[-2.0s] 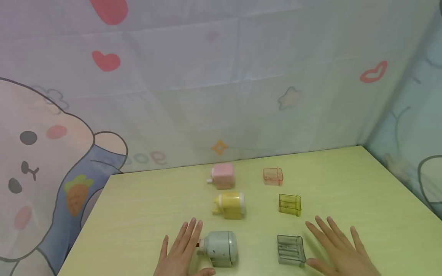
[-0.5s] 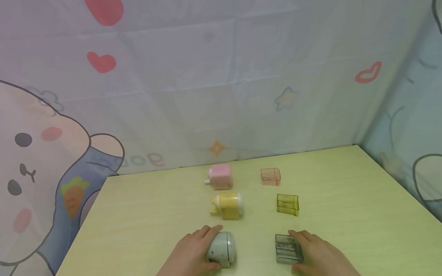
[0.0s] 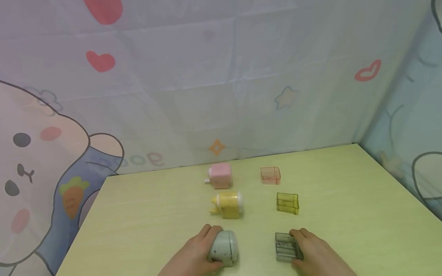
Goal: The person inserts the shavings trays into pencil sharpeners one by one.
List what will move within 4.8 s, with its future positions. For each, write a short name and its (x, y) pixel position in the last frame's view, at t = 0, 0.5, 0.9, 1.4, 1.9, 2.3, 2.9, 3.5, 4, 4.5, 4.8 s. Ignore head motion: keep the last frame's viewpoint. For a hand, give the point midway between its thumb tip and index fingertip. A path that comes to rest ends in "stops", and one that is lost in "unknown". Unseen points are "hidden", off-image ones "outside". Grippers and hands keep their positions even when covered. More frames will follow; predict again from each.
gray-green pencil sharpener: (223, 248) (227, 246) (231, 245) (236, 244) (240, 245) (245, 244) (249, 244) stops
clear gray shavings tray: (289, 247) (288, 247) (285, 246) (281, 246) (276, 246) (273, 246) stops
left hand: (230, 239) (233, 239) (236, 238) (240, 238) (245, 237) (248, 236) (251, 237) stops
right hand: (290, 239) (290, 239) (288, 239) (284, 238) (280, 237) (278, 237) (277, 237) (276, 236) (277, 235) (274, 235) (273, 236)

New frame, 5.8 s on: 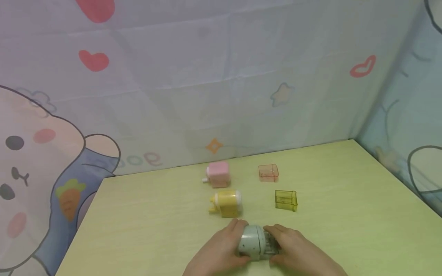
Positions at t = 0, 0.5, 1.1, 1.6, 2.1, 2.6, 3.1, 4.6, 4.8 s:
right hand: (269, 237) (268, 239) (261, 235) (257, 237) (259, 239) (258, 239) (257, 241) (280, 201) (283, 199)

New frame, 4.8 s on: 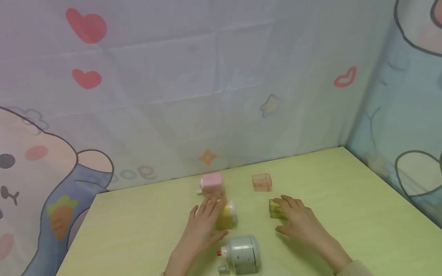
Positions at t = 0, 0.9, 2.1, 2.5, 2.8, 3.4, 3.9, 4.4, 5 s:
yellow pencil sharpener: (225, 215) (225, 214) (227, 214) (228, 214) (231, 213) (234, 214) stops
clear yellow shavings tray: (278, 209) (281, 208) (265, 212) (259, 213) (254, 214) (251, 215) stops
right hand: (277, 207) (286, 201) (272, 207) (266, 207) (262, 209) (257, 211) (255, 213) (253, 213) (251, 214)

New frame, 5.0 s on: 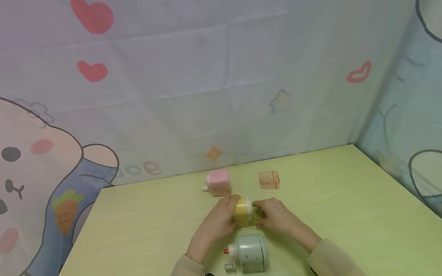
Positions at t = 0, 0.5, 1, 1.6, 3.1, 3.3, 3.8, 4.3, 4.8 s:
left hand: (244, 205) (244, 205) (244, 205) (243, 206) (245, 204) (246, 203) (236, 189) (227, 182) (225, 173)
right hand: (258, 213) (254, 213) (254, 206) (249, 205) (246, 207) (247, 204) (261, 193) (265, 177) (272, 175)

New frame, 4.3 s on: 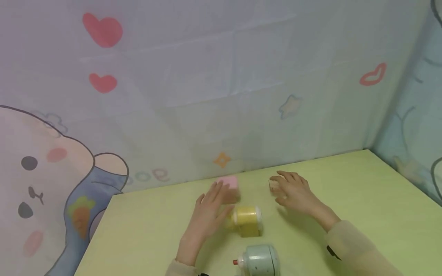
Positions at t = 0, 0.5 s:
left hand: (235, 189) (234, 180)

